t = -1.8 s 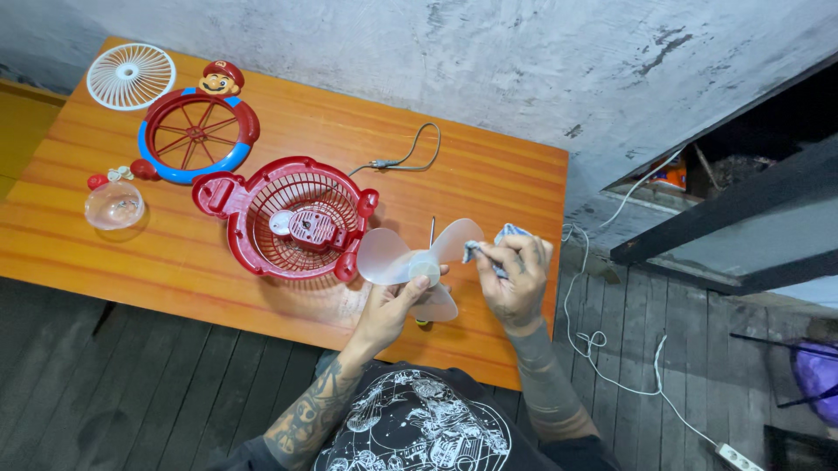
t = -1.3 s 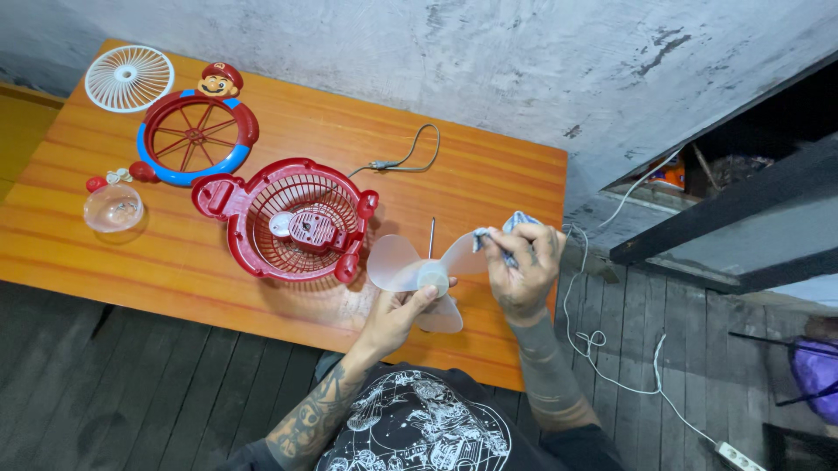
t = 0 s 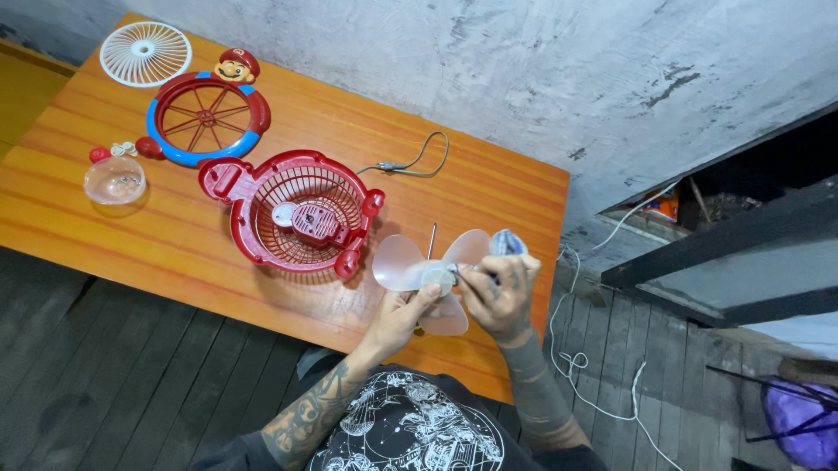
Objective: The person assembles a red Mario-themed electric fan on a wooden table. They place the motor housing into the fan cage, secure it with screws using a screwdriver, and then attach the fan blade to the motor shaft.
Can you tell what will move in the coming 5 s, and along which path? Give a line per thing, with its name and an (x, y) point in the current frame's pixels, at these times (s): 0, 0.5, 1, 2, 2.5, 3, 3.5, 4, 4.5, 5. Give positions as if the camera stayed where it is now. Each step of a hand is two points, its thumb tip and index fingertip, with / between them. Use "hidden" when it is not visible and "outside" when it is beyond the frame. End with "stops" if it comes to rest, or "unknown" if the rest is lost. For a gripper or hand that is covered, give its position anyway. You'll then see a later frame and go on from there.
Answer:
translucent three-blade fan propeller: (436, 279) (432, 275) (443, 285) (382, 259) (325, 245) (275, 223) (281, 216) (297, 225) (304, 230) (305, 230)
blue and white cloth: (504, 250) (528, 256) (533, 252) (445, 229) (384, 203) (342, 191) (357, 201) (377, 192) (354, 194) (374, 191)
left hand: (434, 286)/(445, 268) (431, 284)/(447, 277) (441, 291)/(455, 280) (378, 267)/(396, 255) (319, 250)/(342, 245) (268, 230)/(295, 216) (270, 223)/(301, 214) (287, 231)/(317, 217) (294, 234)/(323, 232) (296, 235)/(323, 225)
right hand: (463, 273)/(468, 267) (488, 267)/(498, 266) (496, 261)/(505, 257) (402, 257)/(398, 243) (345, 231)/(337, 222) (303, 216)/(295, 208) (320, 212)/(318, 205) (335, 199)/(337, 194) (316, 212)/(309, 198) (325, 213)/(321, 196)

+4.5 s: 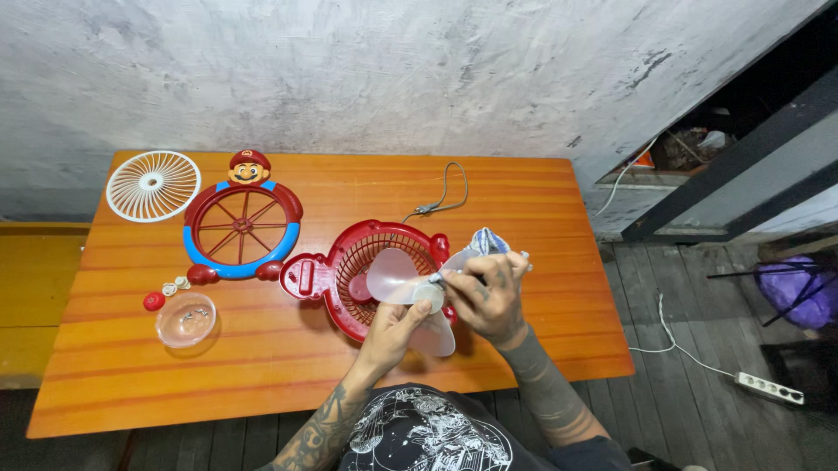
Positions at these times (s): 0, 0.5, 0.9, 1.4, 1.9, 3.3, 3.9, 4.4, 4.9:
translucent three-blade fan propeller: (427, 294) (428, 293) (424, 293) (424, 289) (419, 289) (424, 290) (427, 295) (433, 308) (457, 269)
blue and white cloth: (486, 247) (503, 238) (485, 248) (498, 248) (517, 246) (495, 253) (508, 251) (502, 246) (497, 285)
left hand: (425, 302)/(440, 290) (426, 302)/(437, 284) (423, 298)/(437, 280) (422, 298)/(433, 278) (418, 296)/(428, 275) (422, 300)/(432, 280) (423, 302)/(437, 283) (433, 313)/(447, 292) (398, 273)/(438, 275)
right hand: (450, 275)/(451, 265) (458, 273)/(460, 260) (454, 280)/(452, 268) (451, 280)/(452, 271) (471, 264)/(476, 260) (454, 283)/(454, 273) (470, 274)/(474, 267) (463, 290)/(466, 281) (489, 285)/(492, 278)

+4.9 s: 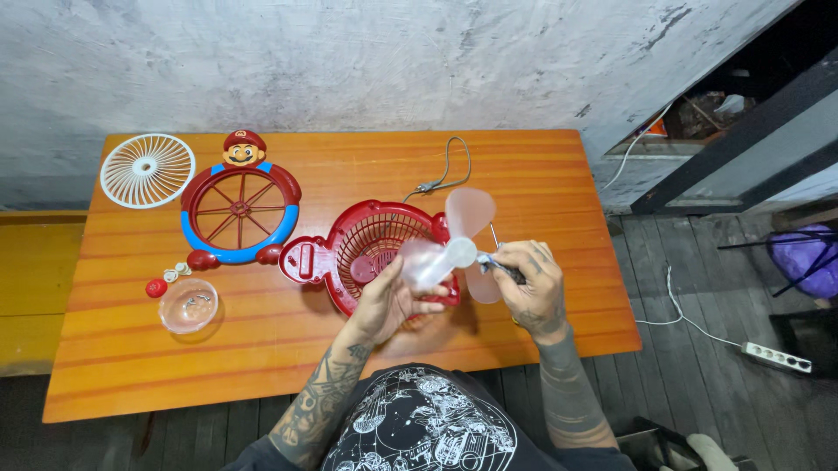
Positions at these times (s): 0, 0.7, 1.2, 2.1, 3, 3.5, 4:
translucent three-blade fan propeller: (460, 251) (439, 279) (445, 282) (516, 271) (538, 271) (543, 267) (571, 271)
blue and white cloth: (500, 267) (537, 246) (503, 231) (596, 225) (610, 215) (637, 212) (653, 214)
left hand: (398, 257)/(440, 258) (432, 283)/(438, 260) (438, 287)/(443, 263) (507, 274)/(506, 252) (535, 274)/(531, 253) (541, 269)/(532, 247) (571, 274)/(563, 251)
right hand: (492, 266)/(495, 260) (466, 248)/(471, 240) (471, 262)/(473, 251) (558, 265)/(557, 249) (573, 247)/(577, 236) (596, 237)/(607, 228) (621, 227)/(633, 219)

